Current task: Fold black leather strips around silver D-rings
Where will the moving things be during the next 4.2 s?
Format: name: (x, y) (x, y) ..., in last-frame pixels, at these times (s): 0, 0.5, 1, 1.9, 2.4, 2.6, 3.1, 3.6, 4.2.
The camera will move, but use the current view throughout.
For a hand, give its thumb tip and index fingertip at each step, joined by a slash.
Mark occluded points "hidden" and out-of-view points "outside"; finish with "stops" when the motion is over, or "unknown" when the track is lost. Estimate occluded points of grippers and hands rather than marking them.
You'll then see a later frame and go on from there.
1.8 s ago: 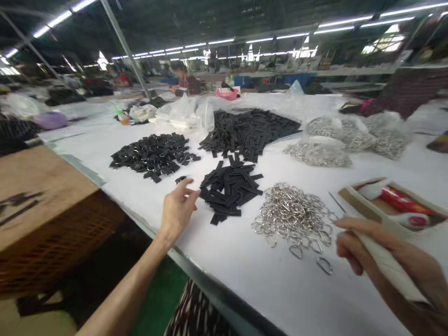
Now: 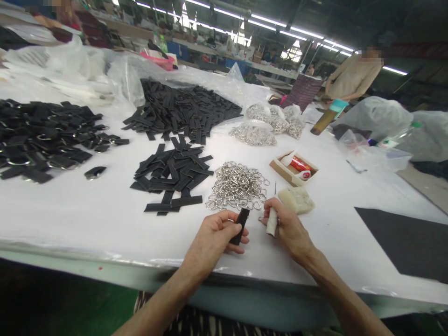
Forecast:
awl with cream wrapped handle: (272, 219) (271, 214) (265, 211) (252, 250) (253, 235) (253, 231) (253, 232) (250, 227) (246, 227)
black leather strip: (239, 226) (239, 231) (234, 230) (228, 224) (224, 220) (224, 219) (224, 220) (224, 223) (222, 224)
silver D-ring: (262, 220) (247, 214) (237, 220) (228, 226) (226, 228) hidden hidden hidden hidden
left hand: (245, 226)/(245, 226) (243, 230)/(248, 232) (238, 228)/(239, 228) (227, 223)/(222, 217) (225, 218)/(226, 224) (232, 225)/(235, 221) (226, 225)/(231, 227) (229, 226)/(232, 228) (229, 227)/(231, 226)
right hand: (266, 219)/(265, 214) (254, 209)/(256, 207) (248, 208)/(250, 211) (242, 242)/(235, 249) (237, 225)/(241, 223) (236, 222)/(243, 222) (235, 223)/(241, 222) (234, 220)/(237, 218) (230, 222)/(235, 220)

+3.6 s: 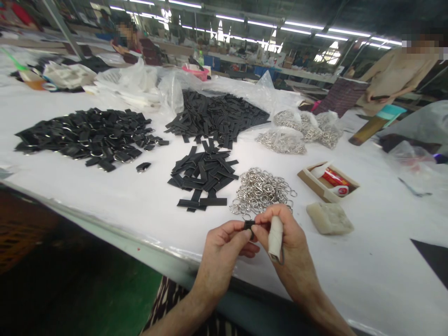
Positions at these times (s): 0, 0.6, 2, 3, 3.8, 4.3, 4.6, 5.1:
awl with cream wrapped handle: (276, 236) (271, 236) (383, 253) (403, 227) (425, 237) (340, 210) (326, 208) (315, 205)
black leather strip: (249, 227) (246, 228) (250, 230) (260, 222) (262, 226) (264, 229) (265, 230) (266, 234)
silver D-ring: hidden hidden (252, 240) (262, 233) (264, 237) (266, 239) stops
left hand: (253, 231)/(256, 233) (254, 232)/(255, 231) (253, 230)/(255, 235) (269, 225)/(262, 224) (268, 224)/(268, 233) (268, 229)/(271, 234) (268, 231)/(273, 236) (270, 234)/(274, 242)
right hand: (259, 225)/(263, 225) (255, 227)/(260, 226) (340, 232)/(341, 231) (364, 210)/(370, 224) (370, 216)/(380, 229) (299, 208)/(309, 219) (290, 209)/(299, 220) (281, 210)/(290, 219)

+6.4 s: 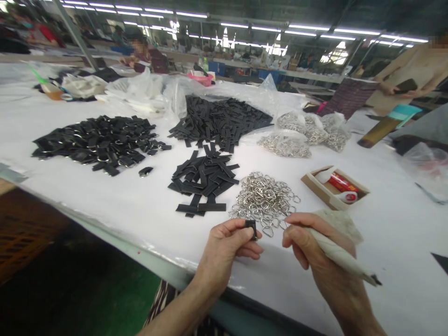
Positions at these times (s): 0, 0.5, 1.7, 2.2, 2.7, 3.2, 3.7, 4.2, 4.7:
awl with cream wrapped handle: (333, 250) (273, 251) (275, 245) (274, 248) (267, 253) (270, 249) (270, 250) (268, 250) (265, 252)
black leather strip: (251, 229) (238, 226) (236, 234) (236, 234) stops
silver D-ring: (254, 239) (239, 237) hidden hidden hidden hidden hidden hidden hidden
left hand: (257, 229)/(255, 231) (242, 228)/(245, 225) (240, 234)/(235, 235) (239, 232)/(238, 236) (235, 231)/(238, 240) (237, 232)/(239, 235) (236, 232)/(241, 235) (238, 230)/(241, 233) (242, 232)/(244, 236)
right hand: (289, 224)/(287, 226) (251, 233)/(253, 226) (244, 230)/(252, 229) (245, 232)/(252, 232) (243, 231)/(246, 231) (245, 230)/(249, 232) stops

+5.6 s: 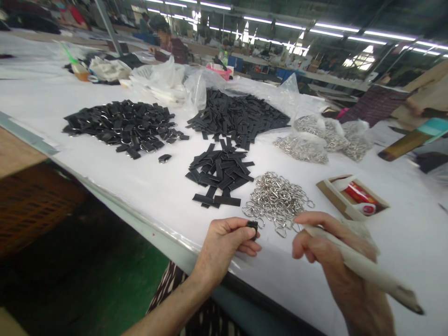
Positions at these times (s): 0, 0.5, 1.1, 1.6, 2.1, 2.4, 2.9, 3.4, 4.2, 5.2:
awl with cream wrapped handle: (354, 261) (349, 231) (319, 215) (308, 209) (343, 194) (338, 210) (327, 251) (290, 251) (287, 247) (282, 244)
black leather strip: (252, 229) (255, 230) (257, 232) (260, 236) (259, 240) (255, 233) (253, 228) (254, 227) (252, 234) (249, 228)
left hand: (259, 228)/(257, 235) (261, 231)/(260, 234) (262, 234)/(263, 239) (264, 238)/(266, 247) (264, 239)/(265, 251) (260, 232)/(262, 244) (257, 227)/(260, 233) (256, 229)/(255, 227) (251, 233)/(253, 236) (258, 239)/(255, 239)
right hand: (303, 233)/(298, 231) (303, 215)/(307, 235) (289, 207)/(291, 225) (280, 206)/(286, 222) (312, 191)/(320, 214) (303, 201)/(307, 217) (285, 227)/(283, 221) (267, 229)/(268, 225) (261, 230)/(266, 232) (258, 227)/(264, 229)

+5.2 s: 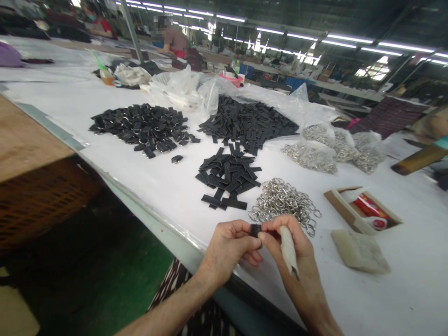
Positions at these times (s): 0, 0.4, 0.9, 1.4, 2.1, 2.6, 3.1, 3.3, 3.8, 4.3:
awl with cream wrapped handle: (288, 249) (285, 250) (284, 251) (286, 251) (283, 258) (277, 269) (281, 267) (282, 262) (281, 256) (280, 254)
left hand: (264, 242)/(261, 242) (262, 238)/(259, 239) (264, 233)/(262, 231) (262, 229)/(264, 235) (264, 231)/(263, 233) (263, 236)/(264, 230) (266, 236)/(270, 231) (265, 234)/(267, 234) stops
right hand: (265, 231)/(271, 233) (263, 230)/(269, 233) (263, 231)/(269, 232) (265, 231)/(272, 230) (267, 232)/(273, 230) (264, 240)/(266, 245) (267, 238)/(271, 239) (267, 234)/(271, 231) (268, 231)/(271, 230) (265, 230)/(269, 230)

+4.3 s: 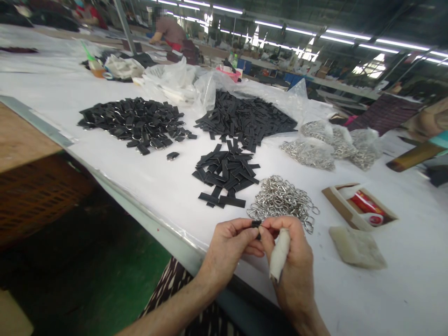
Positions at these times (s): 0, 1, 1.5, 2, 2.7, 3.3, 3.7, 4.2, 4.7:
awl with cream wrapped handle: (279, 253) (294, 256) (305, 270) (371, 263) outside (432, 250) outside (399, 230) (404, 232)
black leather strip: (256, 225) (256, 230) (255, 229) (270, 232) (302, 231) (300, 234) (308, 236) (308, 236) (304, 236)
silver D-ring: hidden (259, 240) (257, 241) (271, 243) (303, 241) (301, 244) (309, 246) (309, 247) (305, 246)
left hand: (264, 229)/(265, 234) (261, 229)/(263, 235) (259, 228)/(259, 233) (274, 232)/(277, 238) (309, 231)/(303, 233) (305, 235)/(303, 238) (311, 236)/(313, 245) (310, 237)/(316, 245) (310, 235)/(311, 245)
right hand: (264, 229)/(267, 228) (276, 230)/(281, 229) (279, 237)/(286, 240) unknown

